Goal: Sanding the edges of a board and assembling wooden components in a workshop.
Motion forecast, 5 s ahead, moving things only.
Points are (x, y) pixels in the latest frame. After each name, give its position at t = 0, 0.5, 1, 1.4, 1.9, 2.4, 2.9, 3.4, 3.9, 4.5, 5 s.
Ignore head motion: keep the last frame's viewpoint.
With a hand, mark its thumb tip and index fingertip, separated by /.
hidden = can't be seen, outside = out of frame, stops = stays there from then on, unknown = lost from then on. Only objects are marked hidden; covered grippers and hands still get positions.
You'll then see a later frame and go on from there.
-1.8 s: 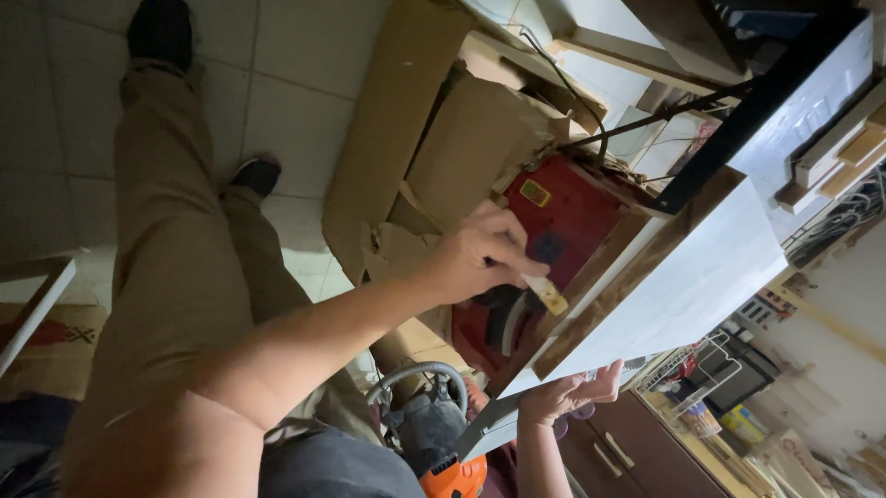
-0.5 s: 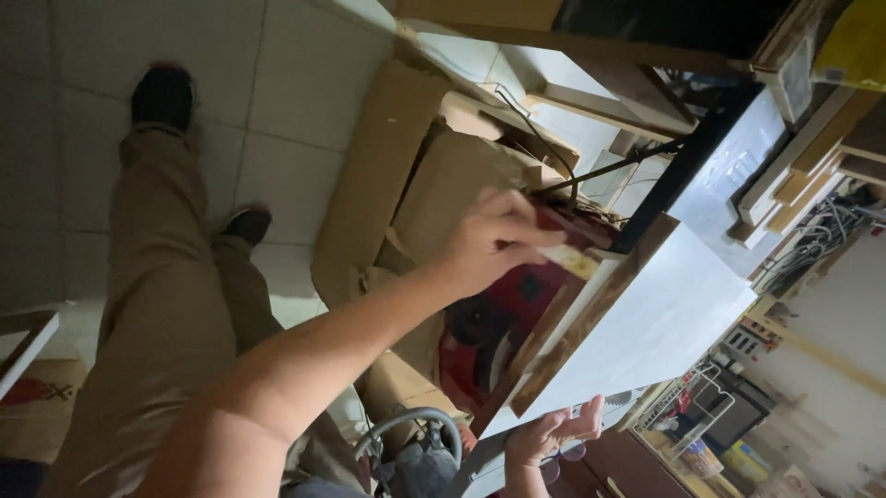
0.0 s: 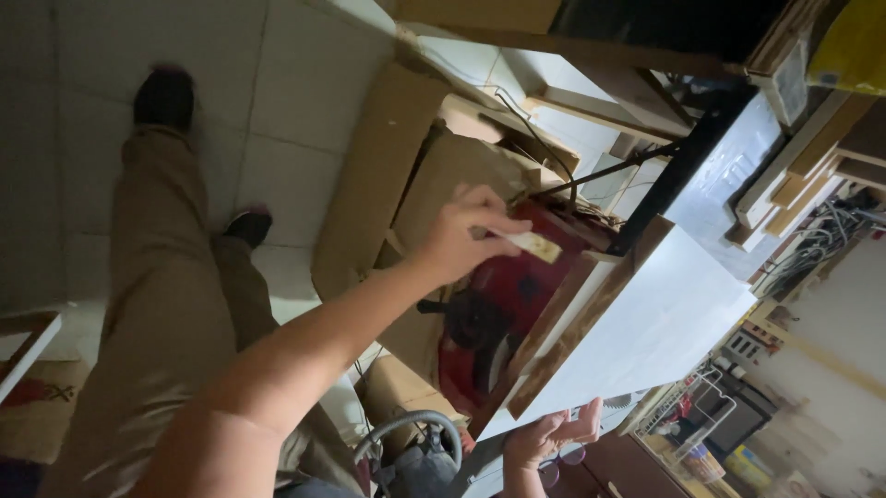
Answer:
small wooden glue spreader stick: (530, 243) (530, 278) (519, 297) (519, 333) (493, 361) (467, 412) (447, 432) (480, 363) (500, 328) outside hidden
left hand: (524, 252)/(530, 231) (519, 283)/(524, 262) (509, 293)/(509, 275) (508, 327)/(511, 309) (490, 361)/(492, 343) (466, 402)/(465, 390) (447, 423)/(444, 411) (474, 354)/(472, 342) (491, 317)/(489, 306) outside outside
right hand: (569, 417)/(599, 404) (569, 415)/(599, 402) (570, 415)/(597, 402) (571, 419)/(597, 404) (568, 421)/(598, 406) (567, 421)/(596, 406) (558, 418)/(592, 402) (561, 421)/(592, 407) (562, 418)/(593, 407) (588, 428)/(614, 423) (546, 402)/(587, 403)

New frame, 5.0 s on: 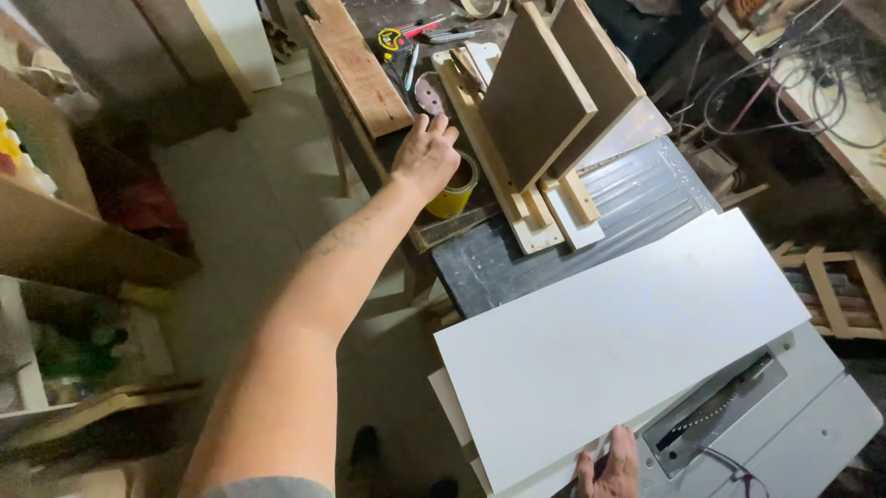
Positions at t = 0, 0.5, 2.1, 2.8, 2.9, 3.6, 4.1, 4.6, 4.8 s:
small wooden glue spreader stick: hidden hidden hidden (455, 458) (453, 448) (477, 458) (475, 455) (473, 423) (479, 452)
right hand: (585, 453)/(620, 426) (584, 454)/(619, 427) (586, 447)/(613, 418) (603, 446)/(623, 418) (606, 446)/(626, 419) (614, 447)/(629, 420) stops

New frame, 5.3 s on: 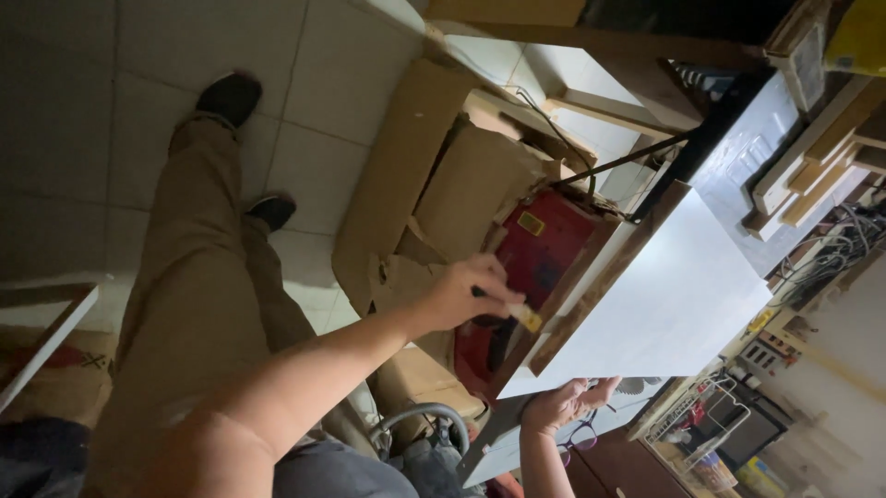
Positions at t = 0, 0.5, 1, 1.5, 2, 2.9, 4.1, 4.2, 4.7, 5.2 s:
small wooden glue spreader stick: (523, 314) (520, 316) (555, 265) (587, 200) (560, 238) (522, 290) (492, 361) (484, 381) (423, 339) (353, 344)
left hand: (511, 309)/(520, 295) (510, 310)/(520, 297) (539, 265)/(549, 246) (567, 210)/(578, 190) (548, 239)/(558, 223) (510, 291)/(522, 274) (480, 366)/(484, 355) (475, 376)/(479, 361) (417, 344)/(423, 327) (338, 357)/(351, 341)

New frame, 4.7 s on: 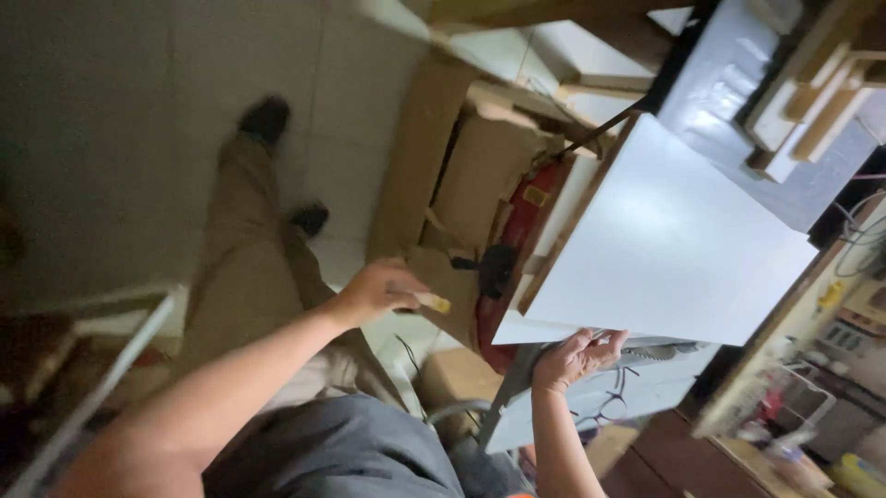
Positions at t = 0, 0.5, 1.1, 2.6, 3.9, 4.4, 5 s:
small wooden glue spreader stick: (428, 300) (352, 290) outside outside outside outside outside
left hand: (422, 305)/(427, 290) (333, 291)/(346, 281) outside outside outside outside outside
right hand: (584, 334)/(623, 330) (593, 335)/(636, 335) (635, 259)/(625, 253) outside outside outside outside

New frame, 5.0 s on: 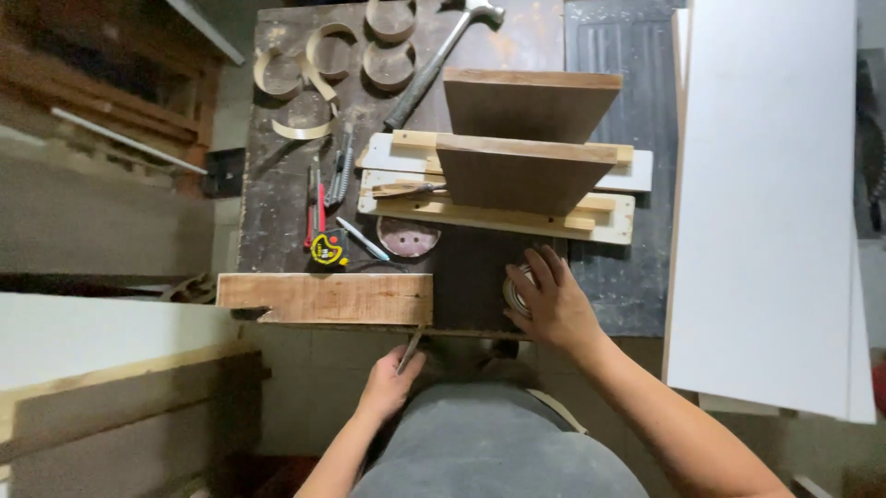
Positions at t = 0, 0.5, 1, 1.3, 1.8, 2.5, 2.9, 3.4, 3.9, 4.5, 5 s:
small wooden glue spreader stick: (410, 350) (386, 342) (225, 314) (192, 289) (180, 198) (226, 183) (223, 197) stops
yellow glue can: (522, 290) (482, 294) (249, 244) (231, 209) (238, 208) (250, 207) stops
round metal can lid: (522, 289) (493, 291) (234, 243) (214, 207) (219, 204) (229, 200) stops
short edge banding strip: (302, 133) (302, 133) (302, 133) (302, 133) (302, 133) (302, 133) (302, 133) (309, 121) (272, 130) (249, 206) (429, 241)
left hand: (420, 354)/(409, 371) (397, 349)/(396, 355) (222, 324)/(237, 321) (188, 304)/(201, 301) (177, 214)/(169, 194) (225, 200)/(214, 181) (203, 187)/(200, 176) (281, 150)/(274, 127) (254, 135)/(253, 119) (242, 169)/(257, 159) (392, 252)/(393, 197)
right hand: (507, 308)/(511, 271) (479, 319)/(476, 269) (238, 264)/(207, 225) (210, 231)/(194, 192) (212, 221)/(201, 183) (336, 154)/(348, 143) (340, 122)/(355, 115) (339, 128)/(350, 111) (319, 146)/(325, 114) (291, 189)/(278, 180) (478, 252)/(473, 232)

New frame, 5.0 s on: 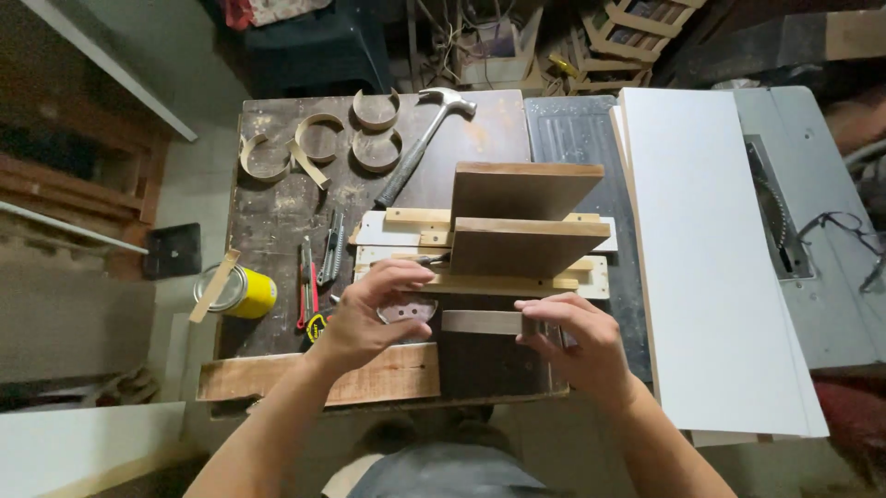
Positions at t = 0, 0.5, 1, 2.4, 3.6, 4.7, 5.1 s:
short edge banding strip: (483, 322) (498, 322) (522, 260) (537, 232) (538, 233) (497, 237) (526, 241)
left hand: (433, 334)/(430, 281) (450, 331)/(452, 298) (455, 257)/(462, 242) (465, 238)/(466, 236) (463, 232)/(464, 243) (460, 235)/(465, 243) (501, 234)/(487, 232)
right hand: (522, 328)/(519, 310) (551, 343)/(554, 319) (585, 274)/(592, 262) (604, 242)/(597, 228) (605, 243)/(599, 235) (533, 242)/(511, 234) (578, 244)/(567, 237)

